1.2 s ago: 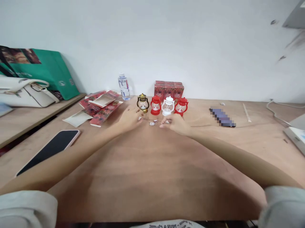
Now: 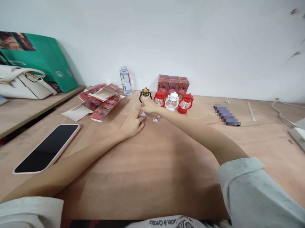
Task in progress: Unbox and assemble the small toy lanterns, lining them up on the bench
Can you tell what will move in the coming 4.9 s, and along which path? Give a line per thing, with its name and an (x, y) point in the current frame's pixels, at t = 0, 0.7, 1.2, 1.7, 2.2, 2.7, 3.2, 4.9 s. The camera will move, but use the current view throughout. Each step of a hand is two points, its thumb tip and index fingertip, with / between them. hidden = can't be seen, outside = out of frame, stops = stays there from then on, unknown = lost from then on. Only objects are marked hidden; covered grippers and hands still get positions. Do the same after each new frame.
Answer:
red printed lantern box: (163, 85) (162, 86) (162, 87) (164, 71) (167, 125) (164, 129) (165, 130) (161, 122)
left hand: (143, 122)/(145, 118) (145, 124)/(148, 122) (145, 124)/(149, 121) (145, 124)/(148, 122) (158, 140)/(154, 113) (156, 138)/(154, 121) (156, 138)/(155, 121) (156, 132)/(152, 117)

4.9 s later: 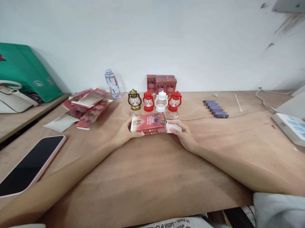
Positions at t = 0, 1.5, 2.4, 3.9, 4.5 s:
red printed lantern box: (149, 124) (153, 130) (142, 117) (155, 83) (158, 95)
shiny gold toy lantern: hidden hidden (180, 105) (178, 130) (178, 130)
left hand: (146, 134)/(142, 119) (146, 141)/(144, 121) (142, 127)/(133, 117) (157, 100)/(156, 68) (155, 106)/(149, 102)
right hand: (170, 129)/(168, 124) (172, 129)/(169, 127) (199, 98)/(198, 100) (159, 95)/(158, 74) (157, 109)/(167, 90)

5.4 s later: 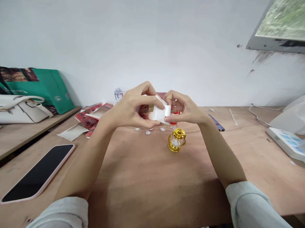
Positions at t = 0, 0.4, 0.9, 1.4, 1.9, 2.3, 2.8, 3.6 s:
red printed lantern box: (155, 112) (152, 113) (153, 109) (148, 112) (149, 114) (155, 105) (156, 102) (157, 94)
left hand: (161, 124)/(162, 111) (163, 125)/(161, 110) (165, 123)/(163, 90) (161, 114)/(160, 94) (153, 112)/(157, 94) (165, 115)/(160, 94) (161, 105)/(156, 96) (151, 108)/(150, 101)
right hand: (165, 123)/(174, 108) (172, 118)/(176, 108) (174, 92)/(172, 92) (160, 116)/(161, 98) (160, 111)/(163, 105) (161, 104)/(165, 99) (164, 99)/(176, 82) (180, 88)/(179, 81)

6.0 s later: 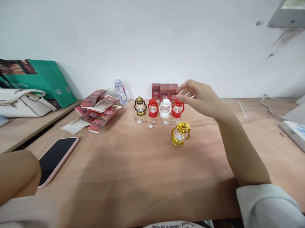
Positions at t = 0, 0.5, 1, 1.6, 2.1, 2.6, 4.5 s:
shiny gold toy lantern: (181, 134) (181, 134) (181, 134) (178, 138) (173, 149) (175, 146) (175, 145)
thin metal hanging hook: hidden hidden hidden hidden (178, 138) (173, 131) hidden
right hand: (178, 97)/(178, 94) (192, 125)/(191, 117) (173, 142)/(173, 131) (171, 148)/(171, 135) (173, 164)/(167, 151) (173, 161)/(169, 149) (171, 159)/(169, 149)

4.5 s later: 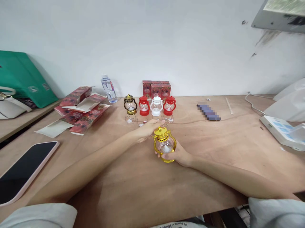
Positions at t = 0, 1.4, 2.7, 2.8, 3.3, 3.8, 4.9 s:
shiny gold toy lantern: (165, 144) (162, 147) (171, 133) (171, 132) (156, 132) (156, 137) (163, 134)
right hand: (161, 159)/(159, 148) (160, 163)/(158, 150) (169, 137)/(163, 136) (170, 134)/(163, 135) (168, 132)/(166, 129) (156, 148)/(160, 131) (158, 144)/(161, 130)

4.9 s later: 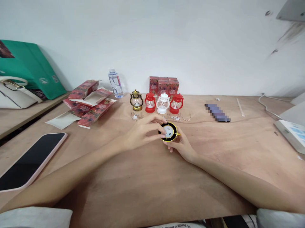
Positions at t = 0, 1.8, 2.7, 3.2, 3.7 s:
right hand: (163, 143)/(167, 129) (163, 146)/(166, 132) (167, 142)/(173, 128) (171, 143)/(173, 130) unknown

